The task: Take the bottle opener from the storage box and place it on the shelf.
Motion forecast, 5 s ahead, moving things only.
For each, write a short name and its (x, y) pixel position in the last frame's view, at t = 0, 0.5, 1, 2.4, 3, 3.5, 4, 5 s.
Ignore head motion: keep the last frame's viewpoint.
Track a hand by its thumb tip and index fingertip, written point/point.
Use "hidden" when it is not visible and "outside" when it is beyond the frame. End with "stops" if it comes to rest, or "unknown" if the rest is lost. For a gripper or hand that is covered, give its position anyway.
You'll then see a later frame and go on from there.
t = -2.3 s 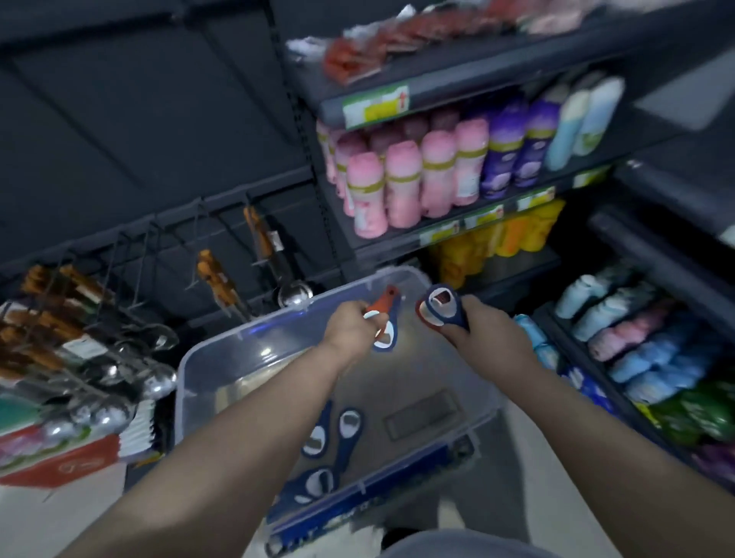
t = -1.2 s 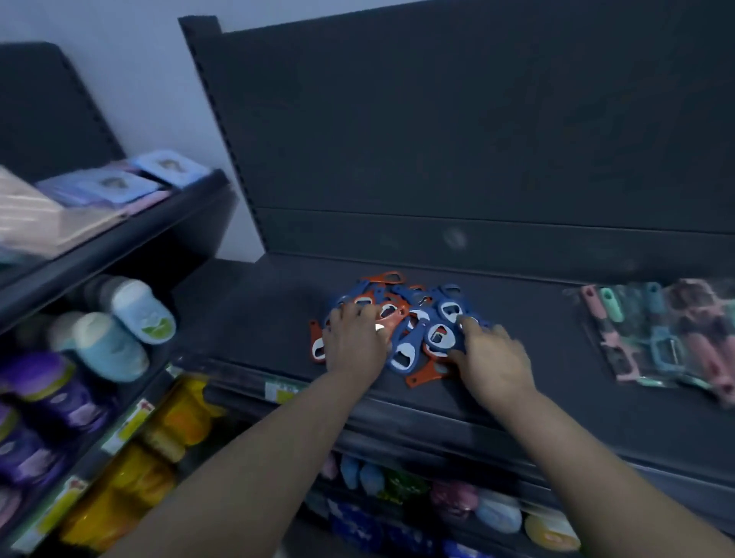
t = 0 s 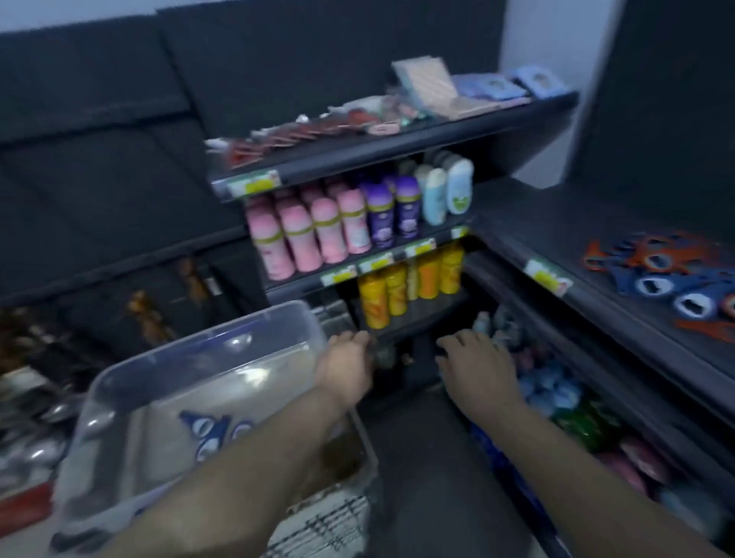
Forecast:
bunch of blue bottle openers: (170, 486) (170, 486) (173, 481) (218, 345) (539, 297) (714, 284) (729, 286) hidden
blue bottle opener: (241, 431) (241, 431) (233, 454) (271, 351) (628, 331) outside outside hidden
left hand: (364, 359)/(370, 341) (152, 443)/(155, 432) (179, 509)/(171, 496) (230, 352)/(222, 360) (526, 305)/(513, 312) (691, 282)/(677, 275) (711, 290)/(720, 273) (394, 346)/(392, 341)
right hand: (437, 351)/(438, 340) (235, 406)/(238, 405) (230, 435)/(227, 429) (272, 351)/(281, 353) (639, 341)/(661, 350) outside outside (459, 352)/(455, 337)

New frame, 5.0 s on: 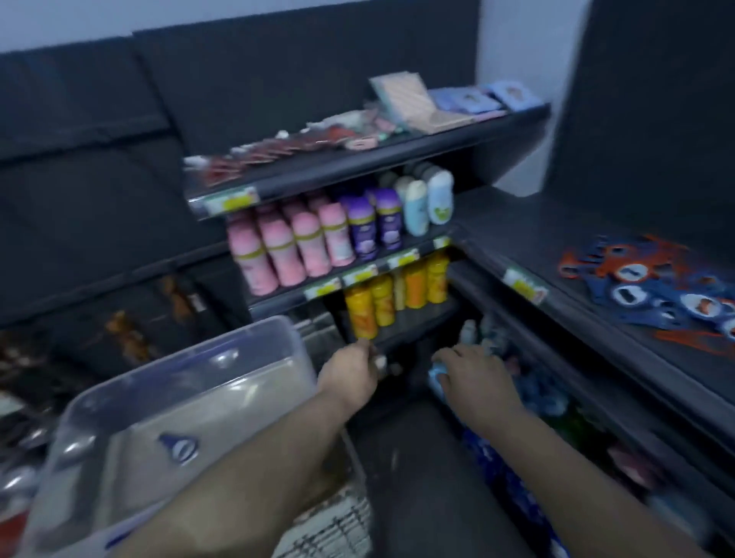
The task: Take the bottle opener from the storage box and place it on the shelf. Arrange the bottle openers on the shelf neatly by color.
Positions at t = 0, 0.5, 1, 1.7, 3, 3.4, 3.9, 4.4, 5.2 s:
blue bottle opener: (180, 448) (180, 448) (191, 459) (355, 326) (593, 245) hidden hidden hidden hidden
pile of blue and red bottle openers: (655, 290) (655, 290) (655, 290) (655, 290) (704, 329) (717, 351) outside outside outside
left hand: (373, 361)/(371, 356) (156, 443)/(161, 431) (163, 455)/(169, 437) (347, 331)/(345, 321) (588, 236)/(586, 230) (622, 243)/(631, 243) (676, 266)/(684, 264) (684, 250)/(707, 246) (645, 250)/(655, 249)
right hand: (435, 366)/(432, 350) (256, 412)/(252, 404) (237, 427)/(240, 421) (381, 339)/(381, 328) (612, 237)/(632, 231) (644, 243)/(659, 245) (699, 274)/(718, 268) (729, 279)/outside (675, 287)/(730, 288)

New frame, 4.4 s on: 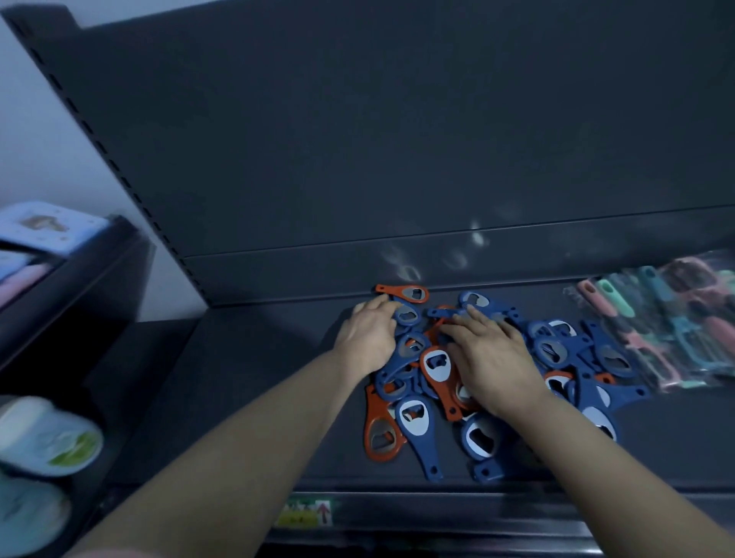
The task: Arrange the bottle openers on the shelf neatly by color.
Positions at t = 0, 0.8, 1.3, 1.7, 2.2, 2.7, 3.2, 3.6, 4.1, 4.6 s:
blue bottle opener: hidden (405, 355) (407, 345) (306, 341) (303, 364) (255, 338) (253, 323) stops
blue bottle opener: hidden hidden hidden hidden (387, 376) (306, 369) (267, 343) (255, 332) stops
left hand: (388, 315)/(395, 296) (365, 339)/(369, 329) (409, 347)/(401, 325) (307, 334)/(303, 319) (303, 353)/(287, 348) (238, 337)/(237, 333) (224, 303)/(226, 301) (200, 316)/(207, 306) (275, 319)/(284, 310) (401, 355)/(380, 351)
right hand: (448, 338)/(439, 319) (427, 379)/(451, 340) (427, 362)/(430, 341) (384, 364)/(352, 352) (374, 368)/(362, 353) (304, 362)/(306, 354) (258, 341)/(266, 333) (247, 326)/(253, 315) (330, 331)/(333, 326) (434, 346)/(438, 346)

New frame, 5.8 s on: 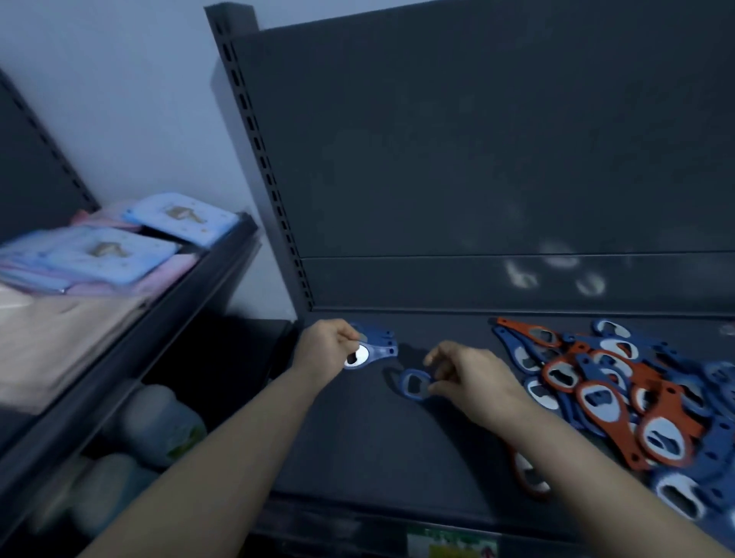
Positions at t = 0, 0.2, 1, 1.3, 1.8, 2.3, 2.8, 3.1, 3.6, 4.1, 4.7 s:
blue bottle opener: (416, 384) (397, 380) (353, 349) (355, 348) stops
blue bottle opener: hidden hidden hidden hidden hidden hidden hidden hidden (620, 379) (571, 366) (375, 387)
left hand: (356, 348)/(362, 344) (354, 340)/(361, 337) (310, 333)/(319, 324) (381, 334)/(390, 323) (533, 367)/(526, 365) (531, 362)/(521, 350) (554, 362)/(551, 355) (611, 381)/(565, 366) (627, 386)/(598, 347) (557, 360)/(557, 361) (369, 382)/(369, 380)
right hand: (431, 387)/(427, 366) (407, 380)/(408, 367) (360, 349)/(356, 339) (426, 361)/(424, 355) (642, 381)/(617, 371) (584, 411)/(587, 374) (648, 386)/(628, 350) (644, 379)/(643, 353) (701, 397)/(675, 357) (651, 423)/(649, 405) (462, 404)/(464, 399)

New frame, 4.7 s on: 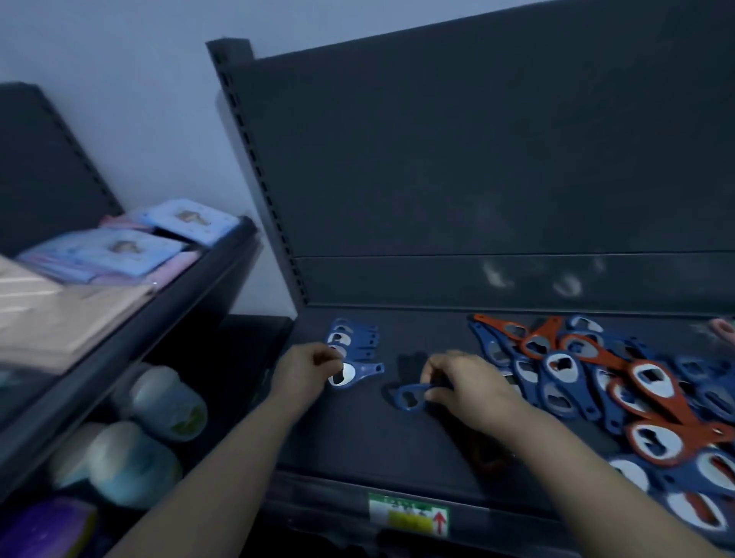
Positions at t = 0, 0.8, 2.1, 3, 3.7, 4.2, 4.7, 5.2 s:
blue bottle opener: (350, 373) (324, 359) hidden hidden hidden hidden hidden hidden
blue bottle opener: (411, 397) (311, 376) (320, 351) (344, 351) stops
blue bottle opener: hidden hidden hidden hidden hidden hidden (502, 347) (347, 378)
blue bottle opener: hidden hidden hidden hidden hidden hidden (549, 352) (403, 361)
left hand: (346, 369)/(345, 366) (310, 342)/(305, 336) (333, 353)/(319, 321) (353, 334)/(355, 308) (506, 368)/(506, 367) (536, 375)/(511, 345) (492, 347)/(497, 346) (333, 372)/(323, 370)
right hand: (425, 389)/(426, 383) (336, 375)/(338, 359) (346, 355)/(357, 322) (372, 349)/(385, 320) (561, 385)/(589, 369) (565, 381)/(588, 366) (567, 369)/(589, 371) (418, 370)/(428, 363)

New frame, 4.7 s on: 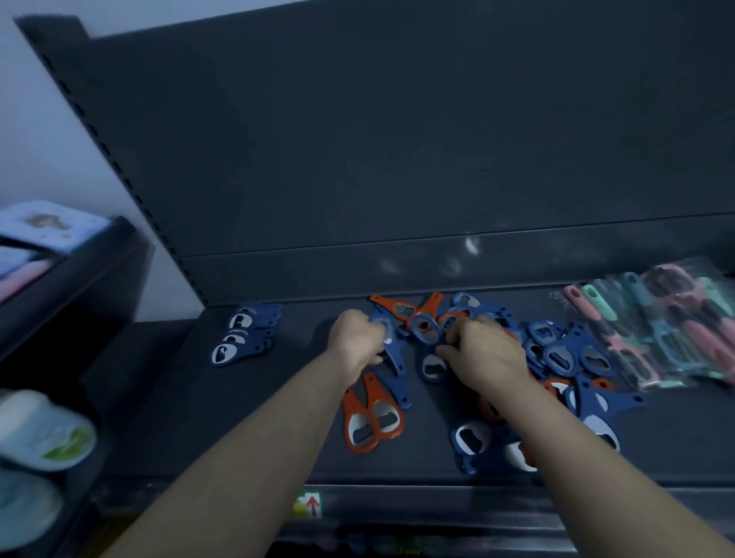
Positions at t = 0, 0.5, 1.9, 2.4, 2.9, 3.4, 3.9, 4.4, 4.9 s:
blue bottle opener: (384, 330) (234, 379) (224, 357) (232, 348) hidden hidden hidden hidden hidden
blue bottle opener: (428, 330) (288, 355) (231, 371) (239, 358) stops
blue bottle opener: hidden hidden hidden hidden hidden hidden hidden (364, 335) (223, 387)
blue bottle opener: hidden hidden hidden hidden hidden (384, 366) (425, 356) (402, 341) (277, 385)
left hand: (376, 331)/(377, 330) (219, 374)/(208, 373) (221, 382)/(210, 337) (225, 363)/(216, 329) (283, 350)/(292, 334) (352, 343)/(356, 340) (396, 338)/(363, 318) (361, 346)/(352, 332) (217, 382)/(215, 375)
right hand: (438, 345)/(455, 345) (300, 362)/(307, 355) (227, 371)/(250, 328) (236, 359)/(256, 320) (325, 353)/(318, 340) (386, 370)/(406, 355) (440, 365)/(441, 359) (413, 349)/(418, 333) (292, 373)/(289, 359)

